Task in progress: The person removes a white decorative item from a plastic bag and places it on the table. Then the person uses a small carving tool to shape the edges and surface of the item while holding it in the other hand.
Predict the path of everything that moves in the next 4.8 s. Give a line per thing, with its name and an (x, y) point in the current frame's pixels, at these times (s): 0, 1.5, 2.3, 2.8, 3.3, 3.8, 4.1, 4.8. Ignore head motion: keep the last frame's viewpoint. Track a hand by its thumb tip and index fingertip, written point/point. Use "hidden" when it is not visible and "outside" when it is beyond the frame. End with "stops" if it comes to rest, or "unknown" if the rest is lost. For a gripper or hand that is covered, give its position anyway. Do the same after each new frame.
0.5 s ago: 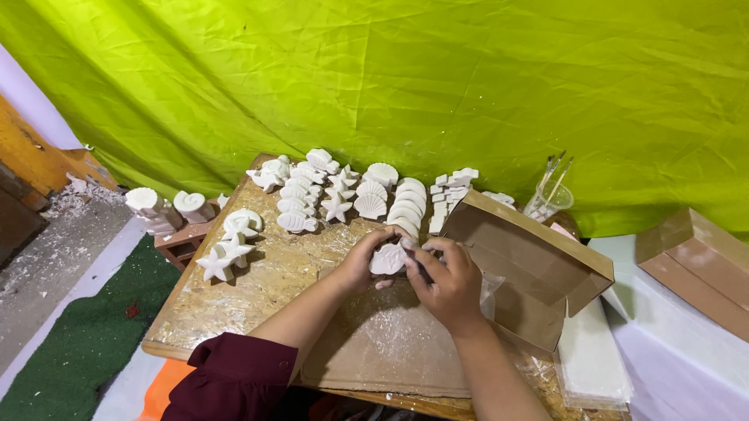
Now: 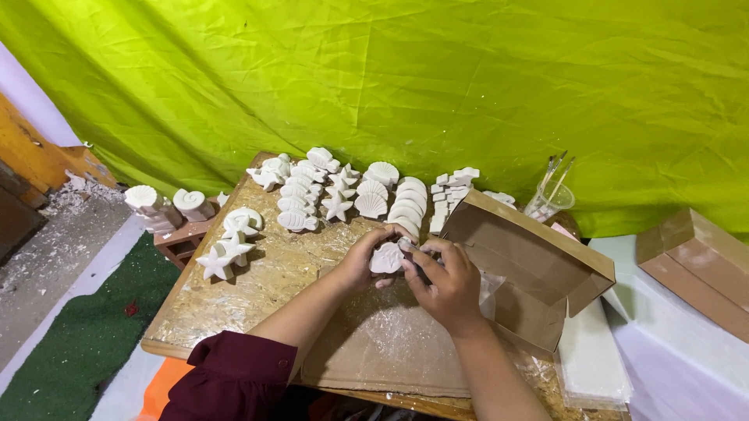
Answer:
right hand: (406, 263)/(410, 254) (405, 266)/(408, 258) (405, 270)/(404, 262) (416, 261)/(419, 256) (415, 259)/(420, 255) (406, 267)/(411, 262) (416, 258)/(422, 255) (399, 273)/(402, 267)

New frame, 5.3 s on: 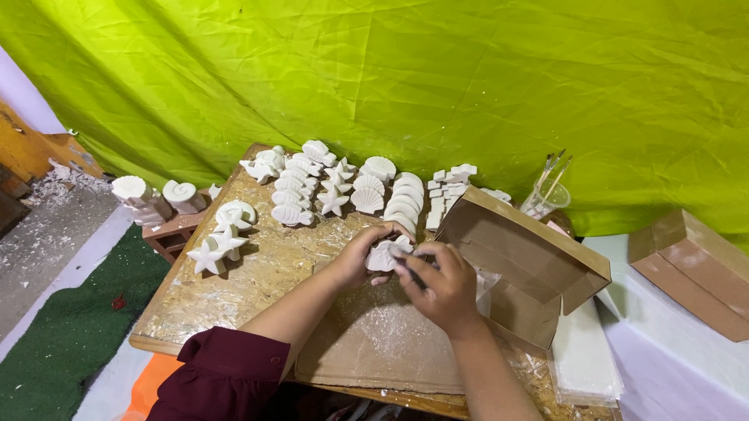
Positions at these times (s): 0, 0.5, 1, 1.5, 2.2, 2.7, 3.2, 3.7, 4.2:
small dark carving tool: (410, 272) (419, 267) (424, 264) (418, 269) (411, 271) (409, 273) (420, 267) (425, 264) (419, 267)
right hand: (404, 268)/(407, 265) (412, 261)/(418, 258) (415, 256)/(421, 253) (408, 261)/(415, 256) (405, 265)/(409, 260) (401, 266)/(405, 262) (410, 259)/(415, 255) (416, 256)/(421, 253) (411, 260)/(416, 258)

